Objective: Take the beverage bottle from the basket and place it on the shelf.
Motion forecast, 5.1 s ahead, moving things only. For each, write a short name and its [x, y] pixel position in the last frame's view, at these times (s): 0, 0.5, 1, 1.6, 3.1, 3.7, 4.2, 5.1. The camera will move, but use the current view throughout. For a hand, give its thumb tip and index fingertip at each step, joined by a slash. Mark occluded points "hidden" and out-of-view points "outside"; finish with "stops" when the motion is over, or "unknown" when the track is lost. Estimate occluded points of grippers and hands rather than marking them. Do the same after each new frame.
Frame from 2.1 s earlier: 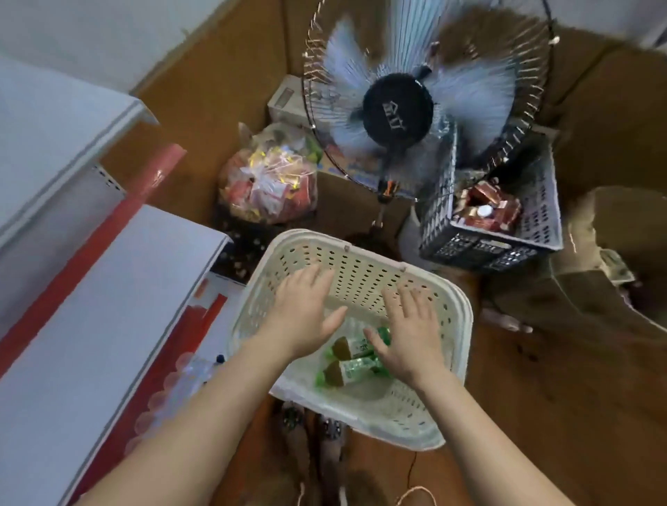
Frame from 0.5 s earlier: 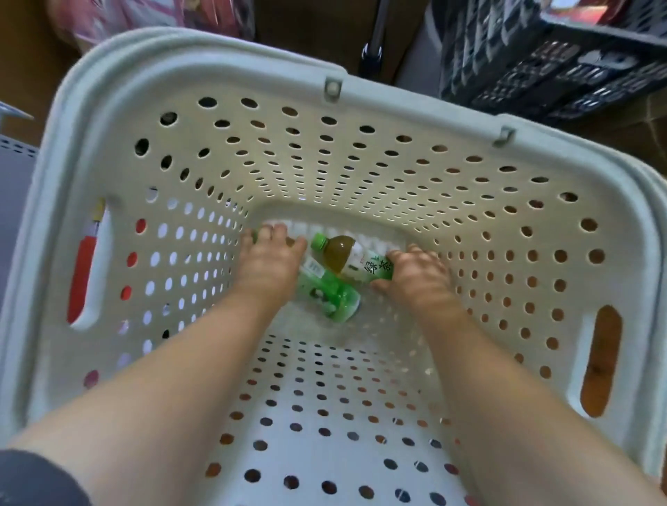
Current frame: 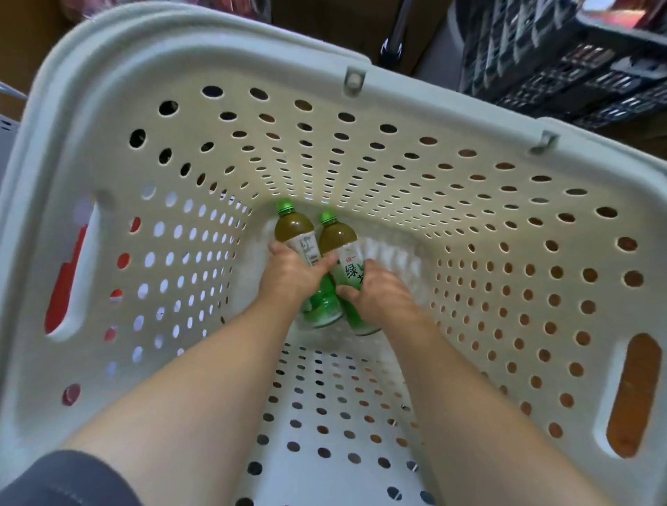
green tea bottle with green cap: [307, 265] [291, 269] [283, 277] hidden hidden hidden hidden hidden
green tea bottle with green cap: [349, 272] [351, 280] [375, 307] hidden hidden hidden hidden hidden
left hand: [334, 257]/[286, 253] [306, 285]/[287, 256] [325, 261]/[254, 211] unknown
right hand: [338, 291]/[362, 273] [345, 300]/[360, 255] [348, 343]/[368, 229] unknown

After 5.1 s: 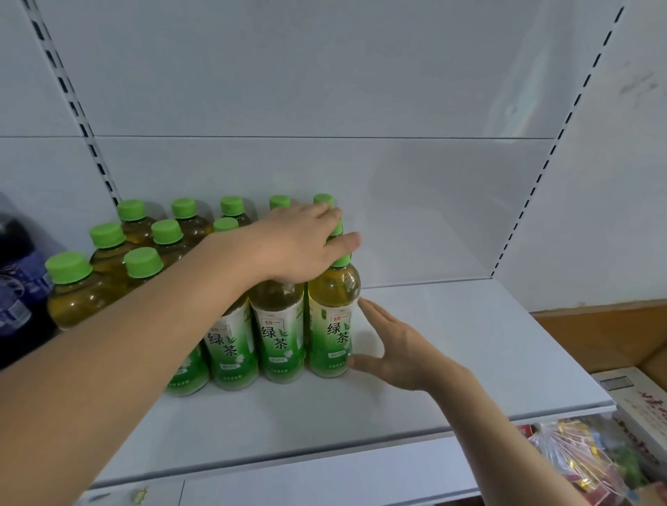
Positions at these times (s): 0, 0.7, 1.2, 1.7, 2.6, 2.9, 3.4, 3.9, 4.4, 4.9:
left hand: [361, 236]/[341, 205] [370, 225]/[341, 197] [369, 218]/[341, 197] [356, 209]/[333, 182] [246, 309]/[242, 209] [179, 313]/[182, 204] [141, 302]/[131, 188] [123, 326]/[107, 272] [58, 294]/[88, 243] [68, 271]/[114, 238]
right hand: [343, 358]/[357, 293] [345, 347]/[344, 254] [346, 349]/[325, 254] [351, 324]/[345, 238] [265, 306]/[266, 220] [188, 311]/[204, 221] [140, 292]/[167, 220] [133, 285]/[156, 259] [35, 273]/[96, 212] [83, 304]/[105, 219]

